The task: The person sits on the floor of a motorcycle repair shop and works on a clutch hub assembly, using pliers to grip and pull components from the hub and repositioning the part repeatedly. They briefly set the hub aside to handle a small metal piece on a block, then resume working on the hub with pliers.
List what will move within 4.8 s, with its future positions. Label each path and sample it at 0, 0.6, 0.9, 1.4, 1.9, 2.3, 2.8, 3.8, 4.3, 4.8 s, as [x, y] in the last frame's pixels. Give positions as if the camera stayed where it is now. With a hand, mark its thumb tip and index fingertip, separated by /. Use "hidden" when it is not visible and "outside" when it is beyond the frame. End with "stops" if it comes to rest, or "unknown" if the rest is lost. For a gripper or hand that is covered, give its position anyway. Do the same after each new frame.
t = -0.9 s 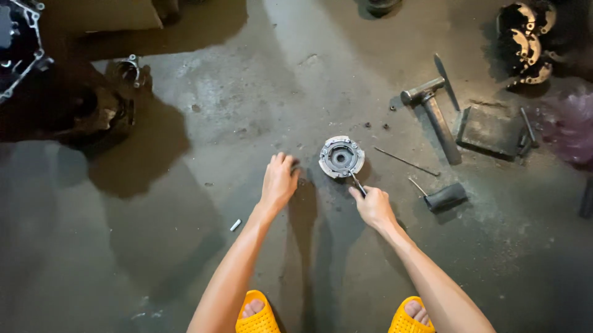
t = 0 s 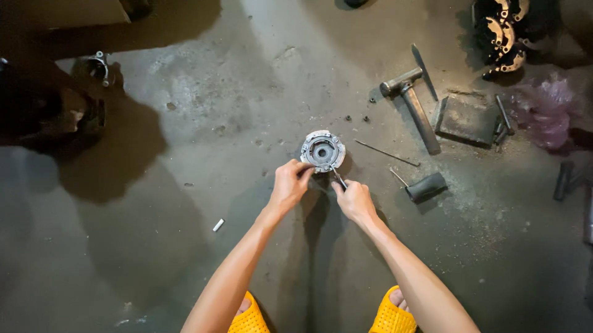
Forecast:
round metal clutch hub: [322, 152] [323, 153] [324, 154] [325, 158] [328, 164] stops
metal pliers: [340, 180] [339, 183] [339, 183] [348, 196] [353, 196] [351, 190] [350, 191] [346, 191] [347, 194] [350, 201]
left hand: [313, 172]/[312, 171] [323, 166]/[321, 165] [325, 180]/[324, 170] [324, 181]/[326, 172] [322, 181]/[327, 176] [319, 182]/[327, 178] [323, 186]/[329, 180] [323, 191]/[329, 184] [321, 187]/[328, 182] [322, 184]/[329, 181]
right hand: [336, 186]/[341, 196] [338, 189]/[340, 195] [340, 189]/[341, 198] [341, 200]/[345, 204] [346, 184]/[349, 193] [347, 183]/[352, 192] [340, 189]/[349, 196] [343, 186]/[345, 194] [335, 193]/[347, 198] [347, 186]/[350, 195]

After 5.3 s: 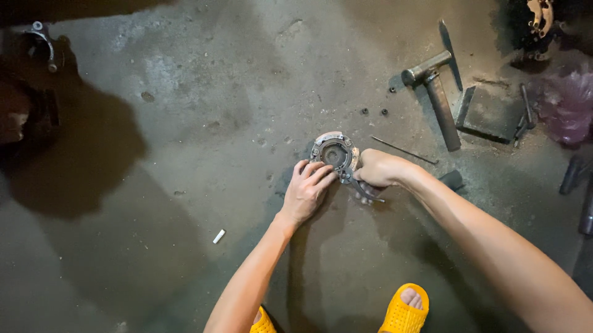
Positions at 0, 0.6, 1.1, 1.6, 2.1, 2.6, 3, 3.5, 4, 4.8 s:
round metal clutch hub: [334, 155] [332, 156] [333, 154] [332, 151] [332, 148] [329, 146] [333, 145] [327, 139] [322, 135] [316, 131]
metal pliers: [363, 190] [358, 191] [360, 194] [360, 194] [365, 193] [423, 219] [412, 199] [575, 166] stops
metal hammer: [439, 102] [439, 102] [439, 102] [439, 102] [439, 102] [439, 102] [439, 102] [439, 102] [434, 85] [409, 83]
left hand: [332, 179]/[335, 173] [330, 182]/[333, 175] [328, 180]/[333, 173] [330, 179]/[334, 171] [327, 175]/[330, 163] [320, 170]/[318, 159] [319, 171]/[322, 158] [307, 163]/[312, 149] [309, 174]/[307, 145] [334, 155]/[307, 117]
right hand: [357, 176]/[360, 181] [356, 179]/[361, 192] [352, 174]/[359, 189] [350, 174]/[359, 189] [358, 176]/[364, 185] [357, 174]/[357, 166] [356, 172]/[356, 172] [429, 147]/[438, 136] [428, 127]/[441, 111] [380, 157]/[388, 148]

